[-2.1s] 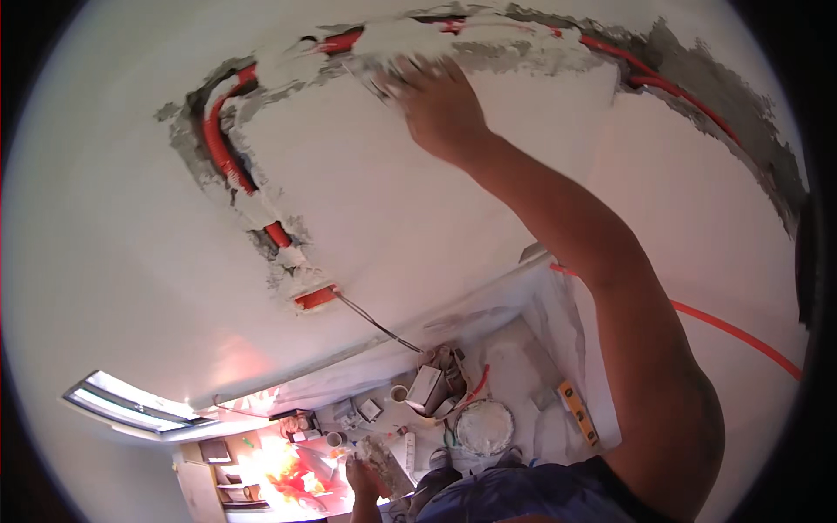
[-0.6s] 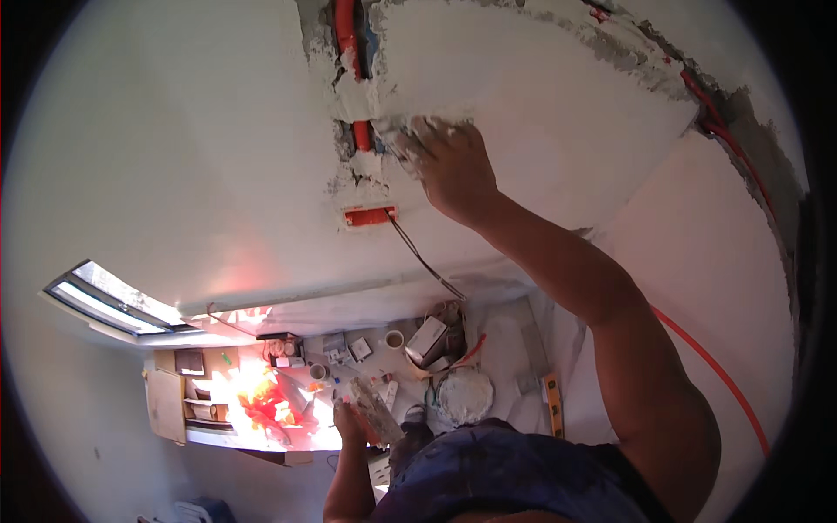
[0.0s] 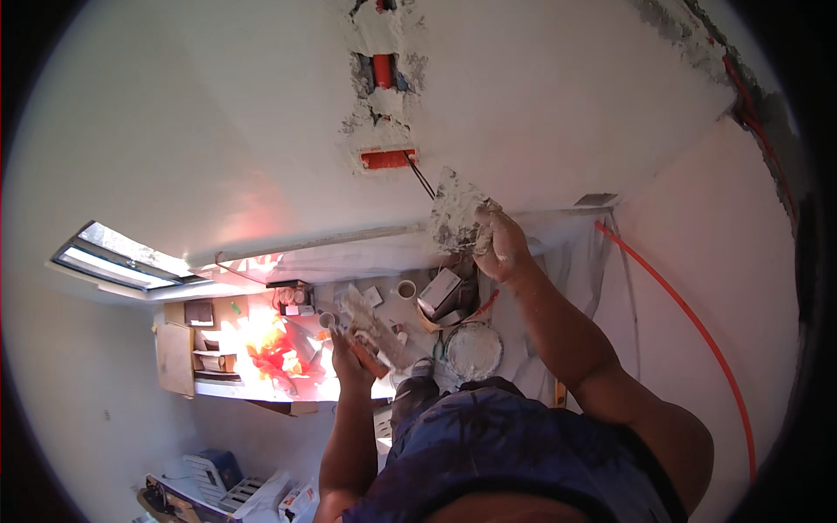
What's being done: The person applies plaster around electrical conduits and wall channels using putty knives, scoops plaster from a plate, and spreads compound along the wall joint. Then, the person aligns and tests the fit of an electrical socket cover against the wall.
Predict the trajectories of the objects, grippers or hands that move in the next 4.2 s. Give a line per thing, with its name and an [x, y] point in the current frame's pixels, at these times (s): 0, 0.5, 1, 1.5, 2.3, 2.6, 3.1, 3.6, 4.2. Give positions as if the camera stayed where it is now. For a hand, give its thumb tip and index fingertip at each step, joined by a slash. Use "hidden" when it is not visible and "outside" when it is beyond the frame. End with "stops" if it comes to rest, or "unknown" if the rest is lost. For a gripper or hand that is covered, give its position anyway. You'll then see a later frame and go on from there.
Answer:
wide plaster-covered putty knife: [458, 212] [496, 286] [557, 350] [558, 382] [551, 368] [559, 355] [557, 366] [546, 350] [552, 395]
rectangular trowel with orange handle: [375, 327] [403, 300] [398, 322] [384, 278] [376, 215] [379, 216] [383, 222] stops
left hand: [327, 329]/[356, 326] [355, 291]/[395, 291] [399, 312]/[376, 311] [391, 282]/[372, 229] [406, 199]/[386, 152] [408, 196]/[382, 153] [401, 193]/[383, 147] stops
right hand: [478, 211]/[465, 198] [512, 296]/[512, 283] [566, 366]/[566, 350] [567, 385]/[567, 381] [556, 367]/[554, 365] [564, 357]/[564, 352] [564, 365]/[564, 361] [550, 350]/[550, 343] [557, 389]/[557, 388]

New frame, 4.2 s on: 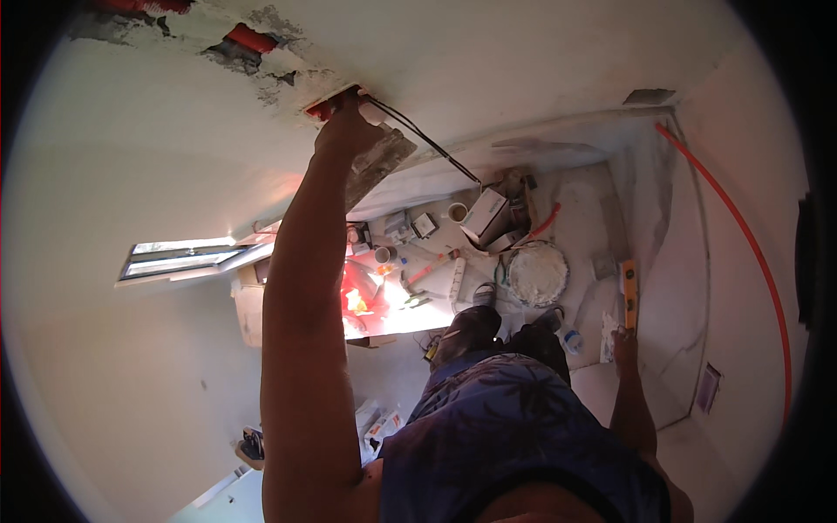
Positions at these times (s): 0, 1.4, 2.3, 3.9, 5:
wide plaster-covered putty knife: [608, 337] [379, 143] [385, 123] [429, 131] [447, 201]
rectangular trowel with orange handle: [373, 165] [397, 378] [392, 386] [393, 390] [397, 383]
left hand: [384, 130]/[352, 84] [390, 364]/[367, 347] [380, 375]/[355, 360] [381, 380]/[357, 366] [386, 371]/[361, 357]
right hand: [614, 331]/[615, 329] [378, 155]/[380, 142] [391, 124]/[397, 118] [438, 132]/[444, 128] [454, 202]/[462, 194]

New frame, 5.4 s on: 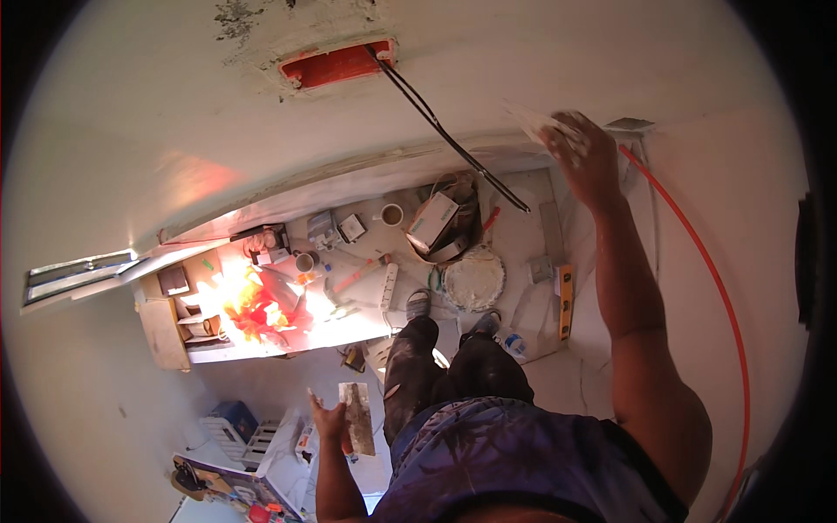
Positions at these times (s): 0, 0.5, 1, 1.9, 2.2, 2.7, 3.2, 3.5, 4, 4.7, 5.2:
wide plaster-covered putty knife: [543, 128] [444, 67] [437, 27] [436, 24] [489, 24] outside hidden [582, 221] [667, 212] hidden [384, 7]
rectangular trowel with orange handle: [356, 418] [360, 420] [360, 416] [362, 413] [359, 413] [364, 405] [351, 395] [349, 381] [345, 352] [364, 417] [347, 403]
left hand: [341, 405]/[308, 390] [348, 409]/[315, 396] [345, 403]/[313, 391] [348, 401]/[318, 390] [344, 397]/[314, 387] [349, 391]/[316, 380] [343, 380]/[314, 368] [340, 341]/[307, 320] [343, 336]/[299, 305] [346, 407]/[318, 403] [329, 391]/[300, 386]
right hand: [548, 136]/[550, 123] [463, 73]/[457, 50] [473, 30]/[479, 16] [486, 29]/[487, 17] [488, 33]/[479, 7] outside unknown

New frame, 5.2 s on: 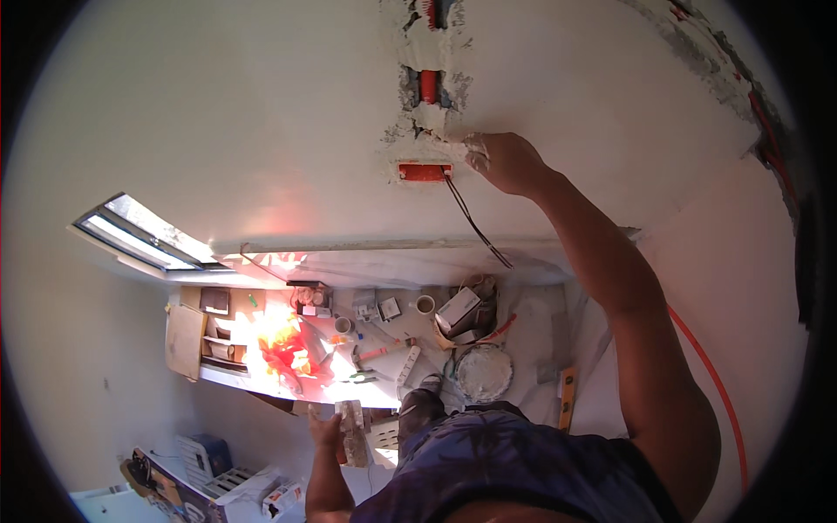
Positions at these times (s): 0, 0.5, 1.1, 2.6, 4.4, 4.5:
wide plaster-covered putty knife: [451, 148] [408, 215] [348, 167] [589, 245] [548, 437] [548, 439]
rectangular trowel with orange handle: [351, 433] [369, 453] [370, 454] [343, 432] [614, 171] [617, 169]
left hand: [340, 416]/[313, 408] [352, 438]/[328, 433] [351, 436]/[328, 433] [324, 409]/[310, 402] [652, 161]/[648, 89] [657, 160]/[653, 90]
right hand: [472, 160]/[469, 147] [418, 226]/[411, 219] [366, 164]/[354, 163] [606, 248]/[597, 232] [549, 440]/[551, 437] [554, 440]/[553, 440]

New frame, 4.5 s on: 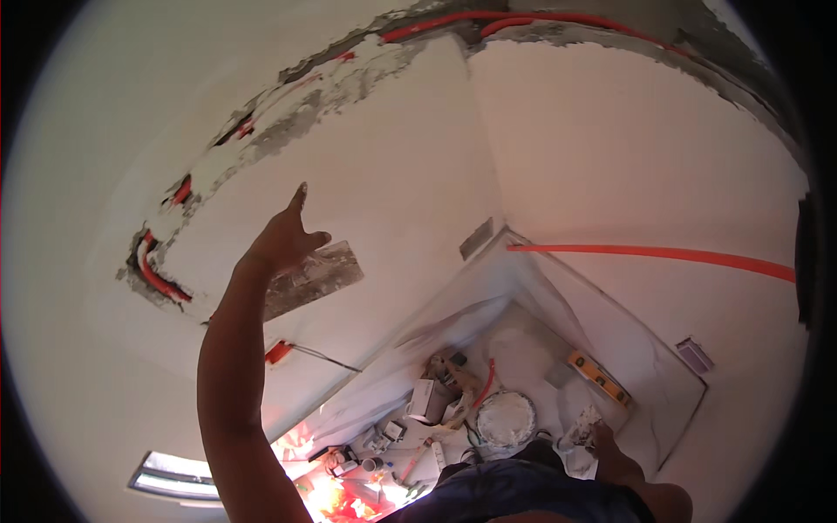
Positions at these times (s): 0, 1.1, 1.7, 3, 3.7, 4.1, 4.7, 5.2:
wide plaster-covered putty knife: [583, 429] [494, 144] [396, 45] [397, 74] [348, 87] [330, 98] [322, 101] [281, 124]
rectangular trowel with orange handle: [309, 280] [302, 222] [304, 223] [306, 222] [308, 224] [310, 223] [316, 222] [320, 220]
left hand: [324, 242]/[296, 193] [310, 179]/[290, 157] [313, 185]/[286, 155] [317, 183]/[285, 153] [319, 186]/[288, 158] [320, 187]/[291, 156] [323, 184]/[295, 153] [324, 181]/[296, 150]
right hand: [587, 427]/[592, 425] [493, 151]/[485, 137] [399, 63]/[391, 40] [405, 83]/[387, 68] [365, 98]/[349, 83] [347, 110]/[328, 94] [347, 120]/[323, 98] [297, 121]/[288, 109]

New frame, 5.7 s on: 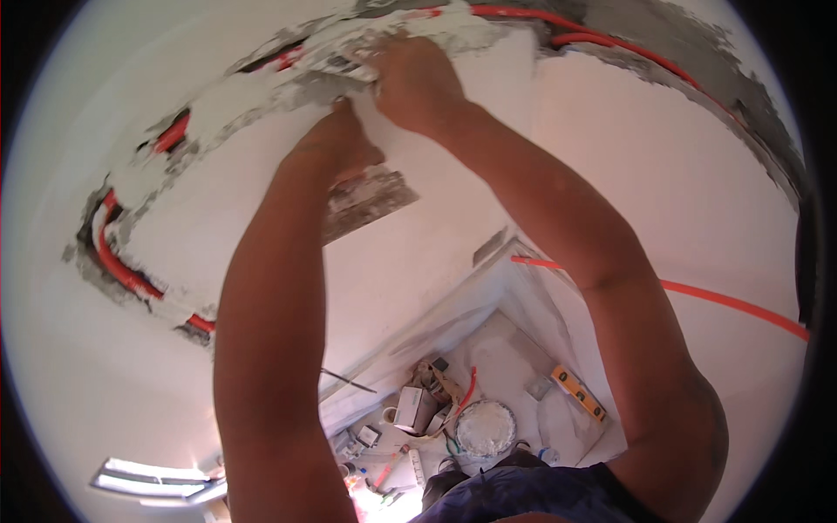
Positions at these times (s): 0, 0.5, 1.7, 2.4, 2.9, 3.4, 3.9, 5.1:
wide plaster-covered putty knife: [347, 58] [475, 47] [576, 339] [527, 353] [515, 372] [537, 378] [524, 422] [484, 418]
rectangular trowel with orange handle: [360, 205] [353, 208] [475, 371] [375, 485] outside outside [469, 472] [479, 467]
left hand: [368, 156]/[335, 104] [374, 162]/[335, 113] [425, 336]/[465, 325] [325, 482]/[360, 468] outside outside/[369, 520] [446, 466]/[456, 472] [462, 462]/[466, 466]
right hand: [378, 74]/[357, 53] [482, 68]/[470, 41] [614, 332]/[586, 322] [566, 338]/[529, 335] [546, 349]/[506, 357] [551, 362]/[535, 370] [525, 414]/[524, 420] [482, 426]/[482, 421]

